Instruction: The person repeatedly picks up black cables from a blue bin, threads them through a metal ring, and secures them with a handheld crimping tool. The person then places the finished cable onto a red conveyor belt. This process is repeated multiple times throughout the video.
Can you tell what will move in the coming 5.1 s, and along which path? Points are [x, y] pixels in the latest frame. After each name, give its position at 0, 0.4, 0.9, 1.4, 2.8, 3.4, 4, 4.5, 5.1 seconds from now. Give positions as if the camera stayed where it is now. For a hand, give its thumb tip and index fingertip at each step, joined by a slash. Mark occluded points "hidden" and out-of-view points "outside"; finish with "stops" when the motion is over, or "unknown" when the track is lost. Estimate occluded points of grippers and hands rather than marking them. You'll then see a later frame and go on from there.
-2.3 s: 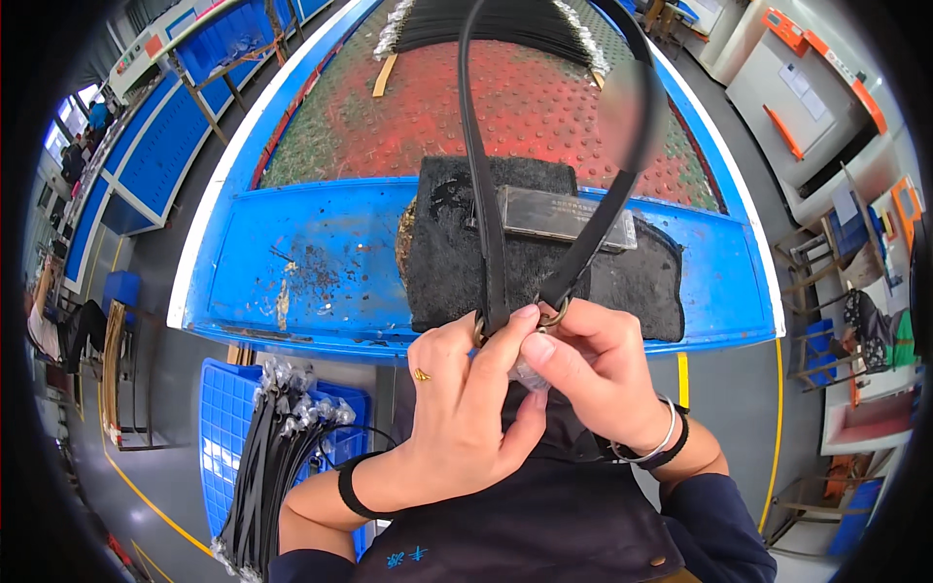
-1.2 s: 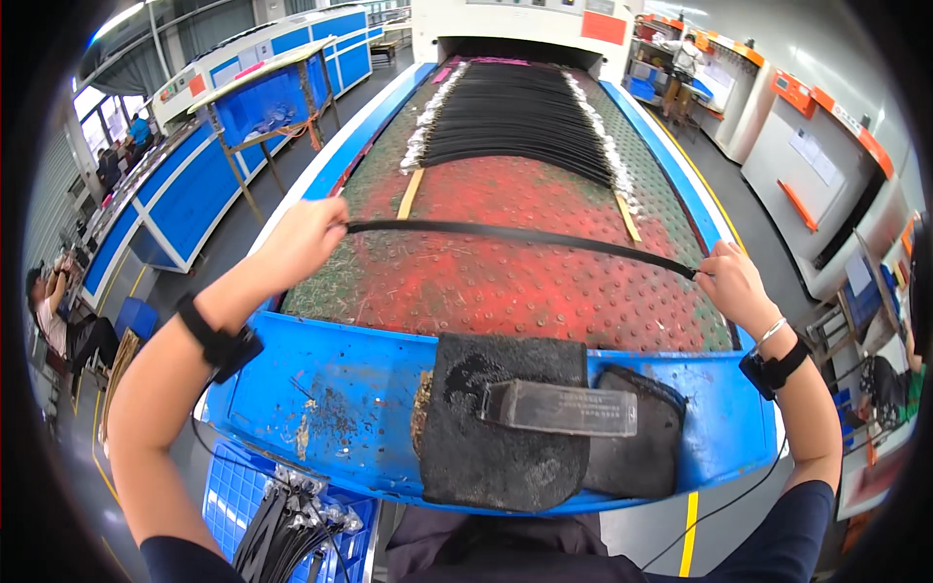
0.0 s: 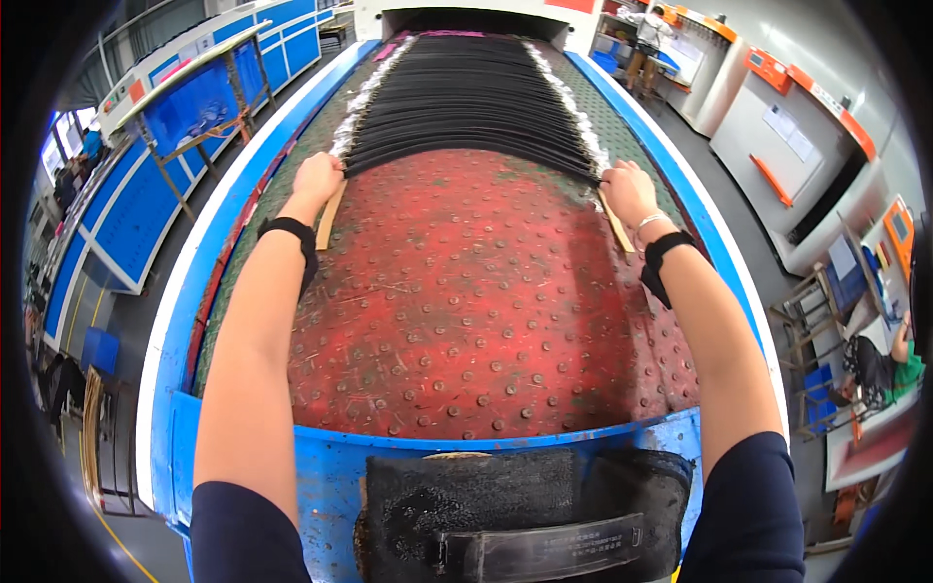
left hand: [336, 174]/[340, 171] [337, 174]/[340, 171] [338, 171]/[339, 171] [329, 171]/[323, 166] outside outside outside outside unknown
right hand: [607, 185]/[610, 186] [611, 188]/[609, 187] [607, 187]/[612, 185] [623, 192]/[624, 185] outside outside outside outside outside/[256, 575]

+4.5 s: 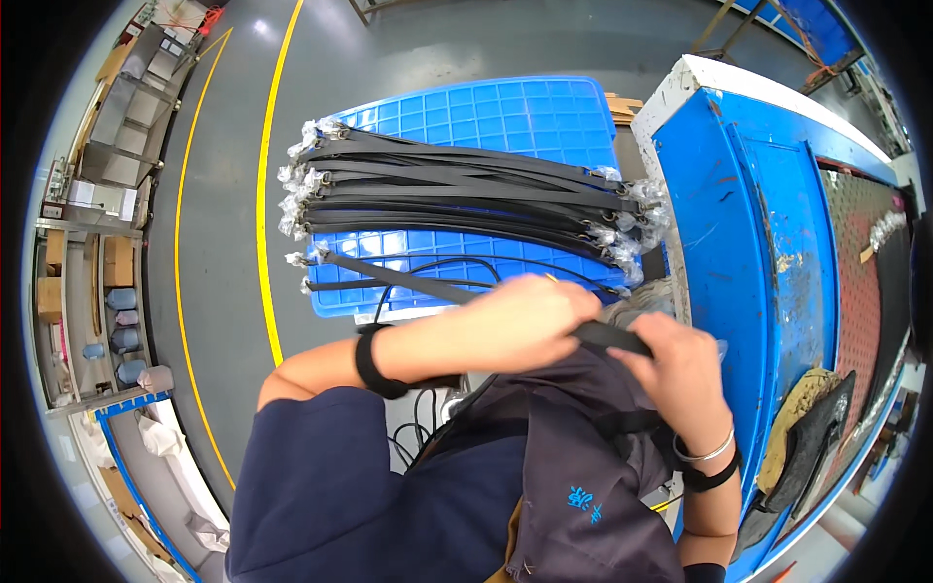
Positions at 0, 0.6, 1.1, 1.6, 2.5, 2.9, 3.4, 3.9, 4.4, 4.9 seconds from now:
black strap with wrapped metal clasps: [474, 299] [462, 181] hidden hidden hidden hidden hidden hidden hidden hidden
black strap with wrapped metal clasps: [394, 284] [394, 284] [465, 317] [473, 346] [836, 451] [832, 485] [753, 520] [751, 547] [781, 549] [791, 533]
left hand: [562, 331]/[567, 317] [345, 183]/[346, 140] [421, 318]/[447, 298] [438, 304]/[442, 303] unknown
right hand: [626, 351]/[644, 332] [625, 228]/[639, 214] [619, 245]/[631, 210] [626, 265]/[640, 233] [693, 571]/[692, 548] unknown

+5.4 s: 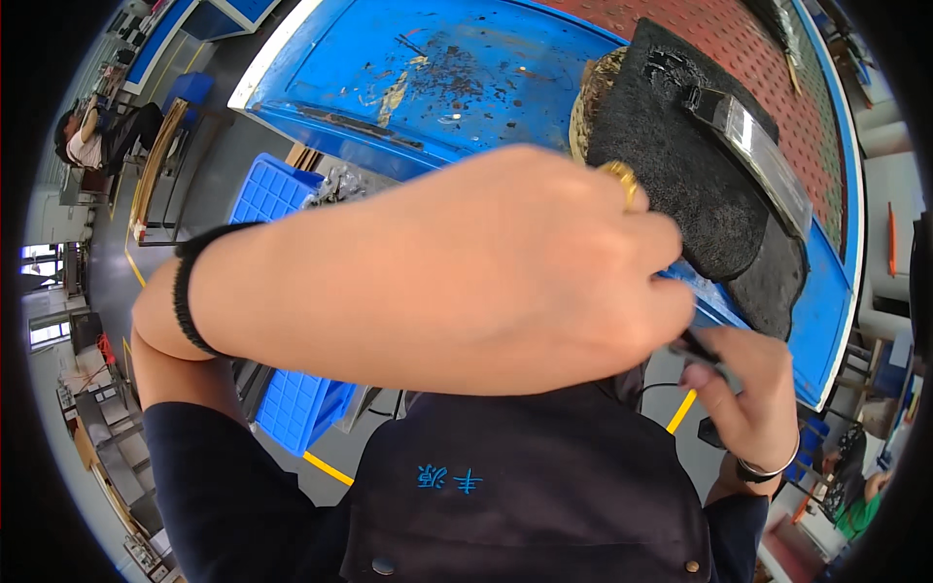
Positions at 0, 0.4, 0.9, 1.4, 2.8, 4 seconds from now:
black strap with wrapped metal clasps: [700, 350] [791, 387] [572, 308] [314, 392] [721, 441] [738, 426]
clear box-shaped roller applicator tool: [758, 157] [758, 157] hidden hidden [770, 347] [789, 353]
left hand: [564, 314]/[594, 295] [518, 328]/[535, 315] [394, 214]/[424, 198] [280, 309]/[275, 304] [540, 349]/[539, 343] [554, 341]/[579, 332]
right hand: [684, 373]/[691, 340] [806, 285]/[828, 222] [786, 213]/[803, 166] [810, 194]/[815, 159] [846, 403]/[852, 271] [843, 417]/[862, 297]

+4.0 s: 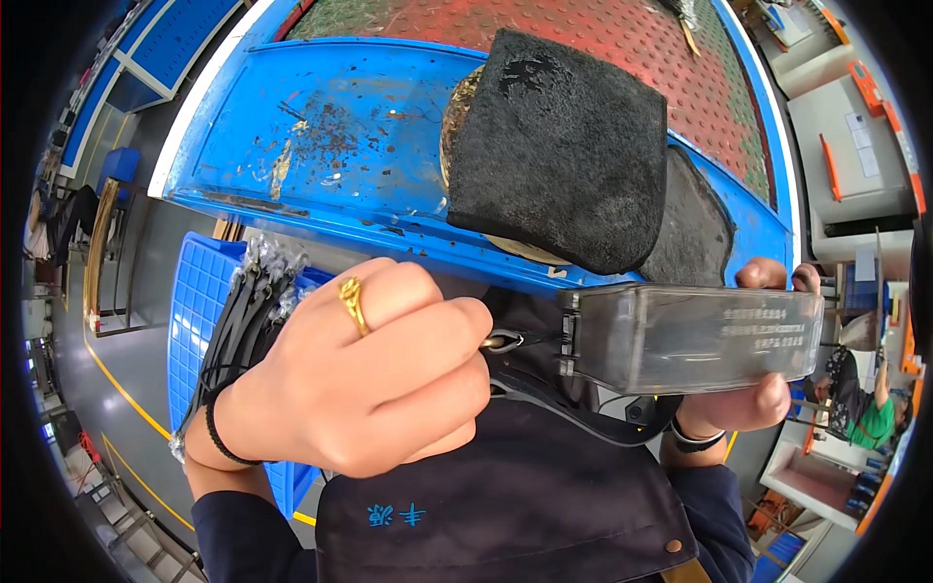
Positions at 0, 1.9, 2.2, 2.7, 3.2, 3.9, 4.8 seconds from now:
black strap with wrapped metal clasps: [649, 426] [785, 307] [775, 290] [696, 401] [671, 477] [685, 441] [687, 429]
clear box-shaped roller applicator tool: [697, 340] [638, 123] stops
left hand: [439, 378]/[450, 368] [539, 370]/[569, 357] [540, 373]/[568, 356] [498, 380]/[515, 366] [509, 409]/[525, 381] [433, 368]/[482, 368] [432, 367]/[471, 365]
right hand: [786, 386]/[792, 250] [660, 485]/[658, 366] [607, 476]/[611, 363] [733, 279]/[717, 259] [673, 488]/[613, 366] [697, 287]/[691, 254] [743, 302]/[712, 277]

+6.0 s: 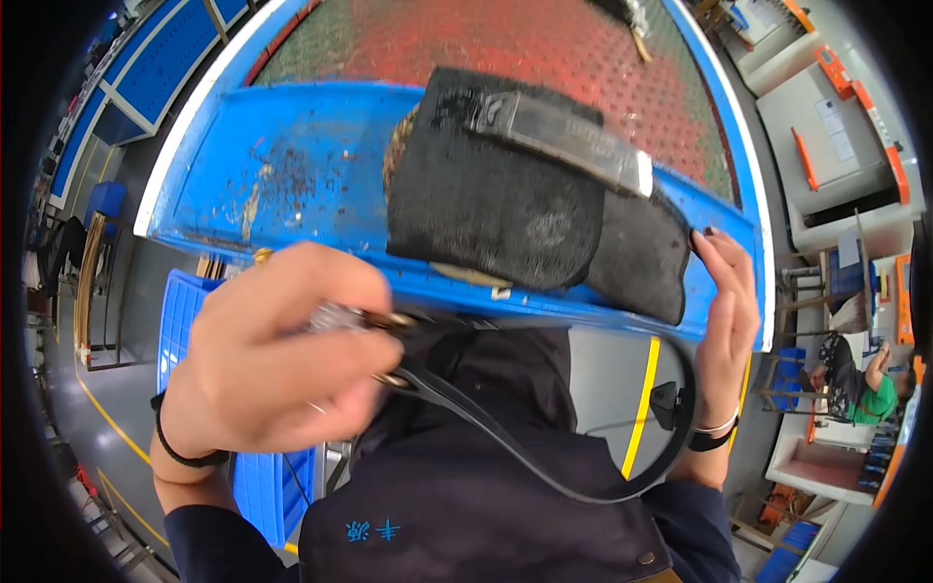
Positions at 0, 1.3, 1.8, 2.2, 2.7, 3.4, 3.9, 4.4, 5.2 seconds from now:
black strap with wrapped metal clasps: [682, 423] outside [705, 176] [696, 180] [678, 165] [708, 144] [421, 7] outside [701, 67]
clear box-shaped roller applicator tool: [566, 141] [807, 256] [716, 301] [707, 297] [708, 305] [726, 298] [625, 130] [524, 140] [524, 140]
left hand: [359, 376]/[372, 349] [238, 205]/[242, 171] [488, 303]/[504, 269] [500, 312]/[516, 280] [483, 302]/[497, 266] [450, 308]/[477, 273] [204, 191]/[225, 187] [354, 271]/[328, 263] [439, 325]/[444, 318]
right hand: [703, 292]/[684, 248] [847, 315]/[828, 242] [811, 371]/[798, 243] [800, 367]/[792, 247] [784, 402]/[807, 266] [823, 352]/[800, 252] [711, 187]/[699, 146] [640, 299]/[640, 281] [497, 418]/[498, 332]

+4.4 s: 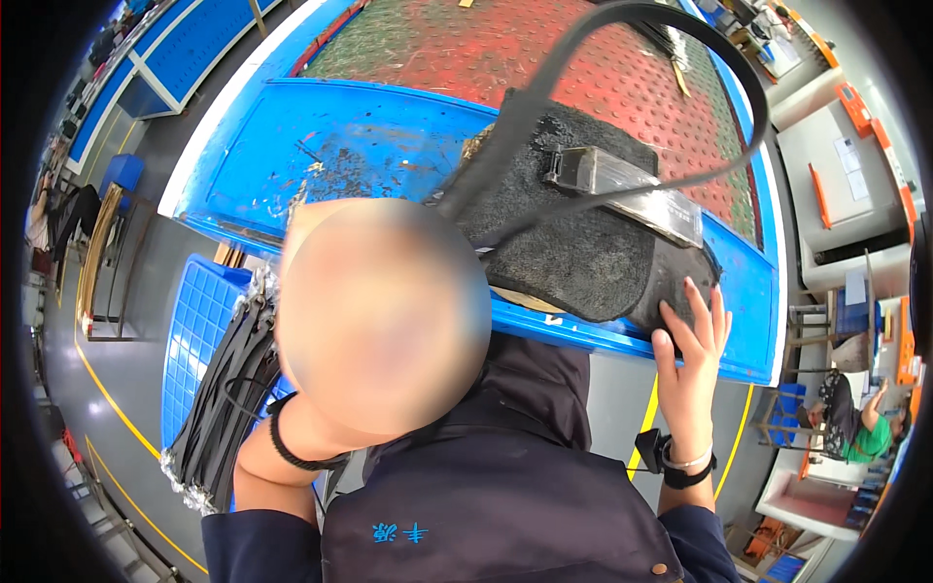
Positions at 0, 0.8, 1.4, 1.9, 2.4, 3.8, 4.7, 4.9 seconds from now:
black strap with wrapped metal clasps: [722, 44] [775, 148] [755, 223] [739, 287] [718, 209] [818, 220] [751, 326] [746, 324]
left hand: [444, 294]/[426, 286] [517, 351]/[537, 348] [491, 304]/[493, 286] [527, 356]/[543, 328] [480, 307]/[503, 286] [539, 244]/[517, 256] [584, 365]/[568, 312] [524, 400]/[548, 364]
right hand: [672, 330]/[672, 313] [566, 439]/[572, 360] [688, 333]/[687, 318] [622, 445]/[638, 361] [734, 327]/[715, 313] [696, 317]/[696, 300] [639, 382]/[647, 358] [626, 388]/[635, 359]

